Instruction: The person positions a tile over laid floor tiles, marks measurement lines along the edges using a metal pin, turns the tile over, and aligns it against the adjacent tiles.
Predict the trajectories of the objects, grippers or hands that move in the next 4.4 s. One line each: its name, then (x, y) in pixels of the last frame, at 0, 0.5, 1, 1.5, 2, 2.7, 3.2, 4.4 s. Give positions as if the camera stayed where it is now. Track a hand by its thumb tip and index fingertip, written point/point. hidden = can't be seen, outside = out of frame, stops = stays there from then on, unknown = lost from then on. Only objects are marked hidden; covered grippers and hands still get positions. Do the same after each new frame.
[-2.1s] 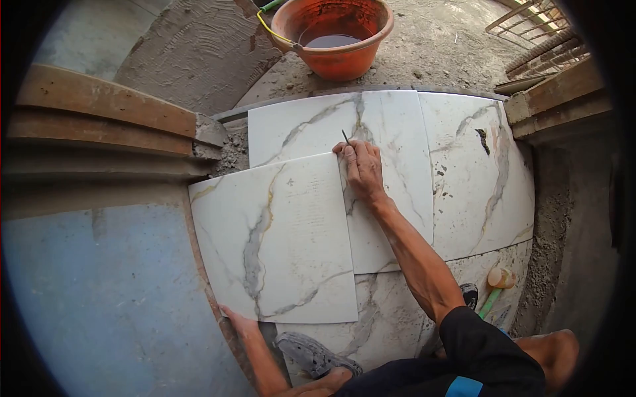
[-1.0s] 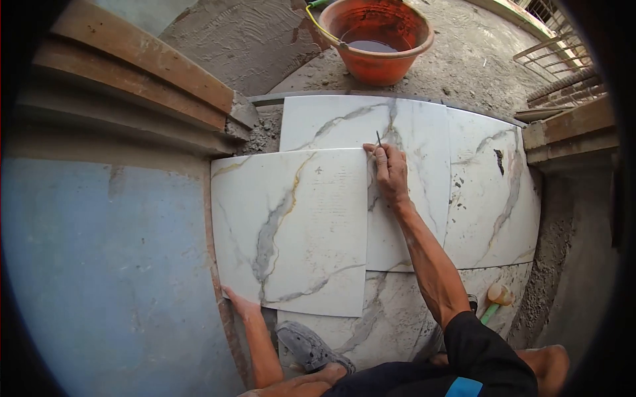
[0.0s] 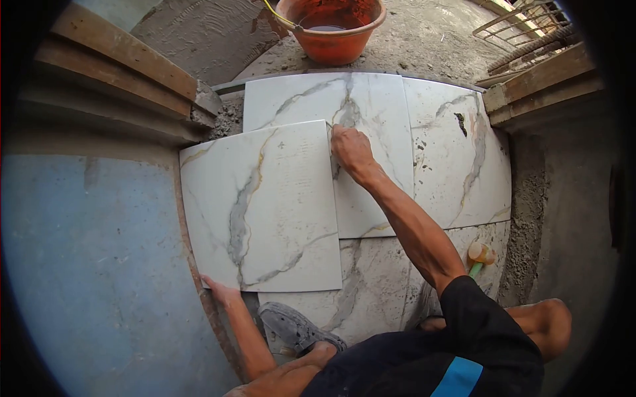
white marble-patterned tile: (258, 207) (260, 206) (261, 206) (260, 205) (261, 205) (260, 206) (261, 205) (225, 271)
thin metal pin: (330, 125) (328, 125) (340, 237) (336, 137) (330, 135) (336, 134) (336, 177) (274, 308)
right hand: (337, 136)/(340, 139) (337, 133)/(340, 135) (352, 248)/(355, 249) (347, 146)/(349, 147) (338, 144)/(340, 146) (344, 145)/(347, 147) (344, 186)/(347, 189) (293, 320)/(297, 312)

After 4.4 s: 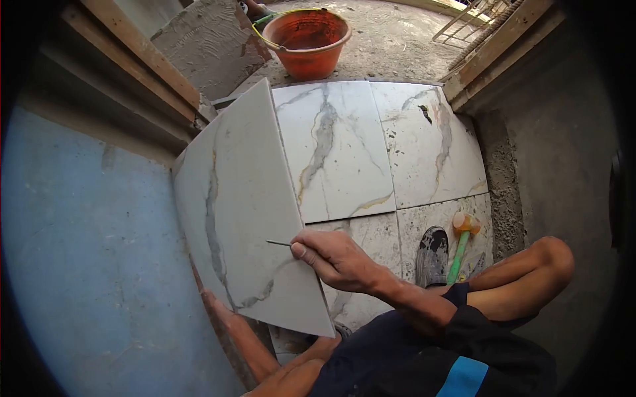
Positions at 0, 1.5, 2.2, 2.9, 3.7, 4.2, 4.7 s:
white marble-patterned tile: (237, 208) (276, 164) (277, 197) (276, 191) (314, 185) (319, 195) (318, 193)
thin metal pin: (279, 243) (397, 172) (375, 199) (361, 184) (402, 179) stops
right hand: (297, 250)/(299, 249) (406, 180)/(393, 196) (377, 203)/(372, 212) (363, 190)/(357, 198) (405, 184)/(401, 196) (405, 190)/(400, 198) (403, 190)/(398, 196)

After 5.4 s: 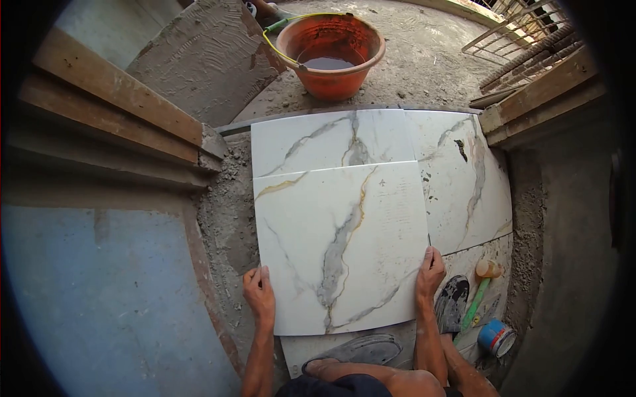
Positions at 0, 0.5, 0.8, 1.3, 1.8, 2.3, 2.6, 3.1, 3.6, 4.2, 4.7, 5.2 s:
white marble-patterned tile: (343, 253) (343, 249) (343, 248) (343, 246) (344, 242) (345, 243) (344, 241) (340, 240) (340, 246) (342, 242) (344, 241) (347, 229)
thin metal pin: (429, 241) (429, 238) (428, 237) (428, 237) (427, 237) (426, 236) (430, 227) (430, 212) (428, 213) (432, 215) (434, 213) (431, 208)
left hand: (265, 270)/(263, 268) (265, 266)/(263, 266) (268, 266)/(265, 267) (266, 265)/(264, 267) (266, 264)/(265, 268) (264, 264)/(262, 266) (263, 262)/(259, 262) (263, 237)/(257, 237) (263, 237)/(258, 235) (263, 232)/(255, 231) (267, 226)/(262, 227) (274, 211)/(258, 215)
right hand: (431, 249)/(430, 249) (429, 247)/(430, 246) (429, 246)/(430, 244) (427, 246)/(428, 244) (426, 246)/(429, 244) (426, 244)/(427, 243) (430, 233)/(429, 233) (429, 219)/(427, 220) (430, 222)/(428, 223) (431, 222)/(427, 226) (433, 219)/(429, 222) (431, 213)/(427, 214)

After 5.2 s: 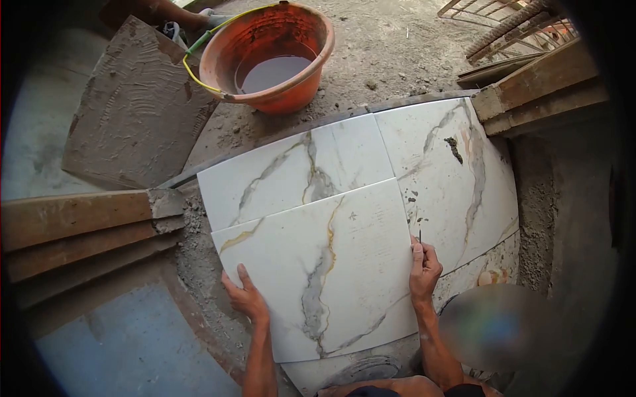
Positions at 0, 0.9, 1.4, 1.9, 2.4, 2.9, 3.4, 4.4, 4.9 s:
thin metal pin: (419, 237) (424, 243) (424, 243) (424, 245) (420, 246) (422, 247) (422, 246) (433, 227) (466, 202)
right hand: (419, 245)/(415, 243) (421, 249)/(415, 252) (421, 249)/(414, 252) (421, 251)/(413, 253) (418, 252)/(412, 252) (418, 253)/(411, 257) (419, 253)/(412, 257) (436, 237)/(434, 231) (491, 205)/(498, 208)

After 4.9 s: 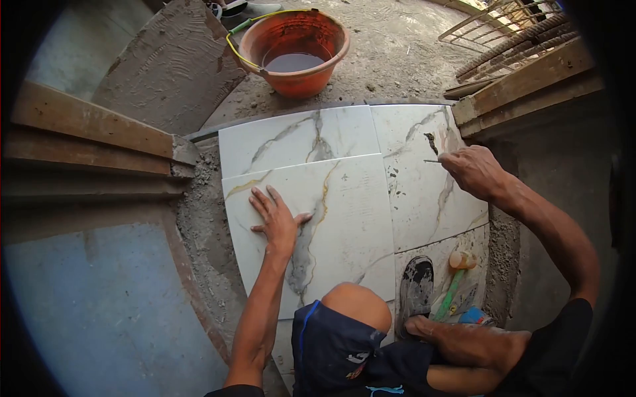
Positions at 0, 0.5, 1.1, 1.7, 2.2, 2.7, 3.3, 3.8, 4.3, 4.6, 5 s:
white marble-patterned tile: (310, 238) (310, 228) (311, 223) (312, 218) (316, 220) (313, 230) (310, 230) (317, 227) stops
thin metal pin: (432, 161) (389, 145) (348, 149) (335, 148) (365, 151) (360, 180) (356, 188) (353, 159) (333, 156) (329, 156) (327, 156)
right hand: (451, 164)/(457, 167) (398, 148)/(398, 149) (359, 148)/(360, 148) (347, 147)/(349, 147) (372, 153)/(376, 155) (368, 183)/(370, 182) (364, 190)/(366, 188) (362, 162)/(363, 161) (345, 154)/(345, 154) (342, 154)/(341, 155) (343, 154)/(339, 154)

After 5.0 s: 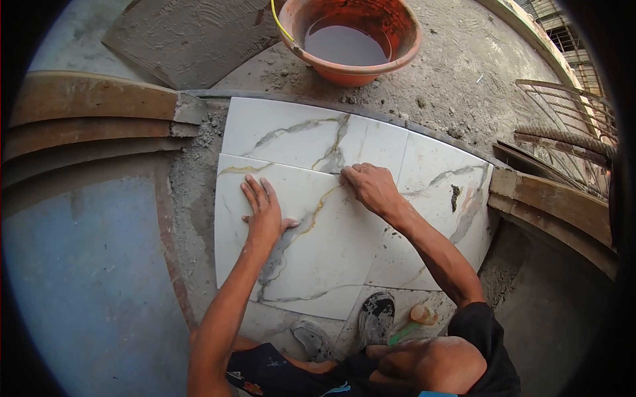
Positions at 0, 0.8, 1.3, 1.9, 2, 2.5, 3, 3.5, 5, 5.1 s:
thin metal pin: (337, 174) (356, 166) (352, 174) (349, 171) (350, 168) (350, 172) (349, 173) (343, 177) stops
right hand: (354, 179)/(351, 177) (366, 172)/(368, 171) (362, 177)/(368, 176) (360, 177)/(365, 176) (361, 174)/(366, 174) (361, 176)/(364, 175) (359, 178)/(363, 176) (354, 180)/(358, 178) (358, 179)/(351, 175) (359, 178)/(355, 176)

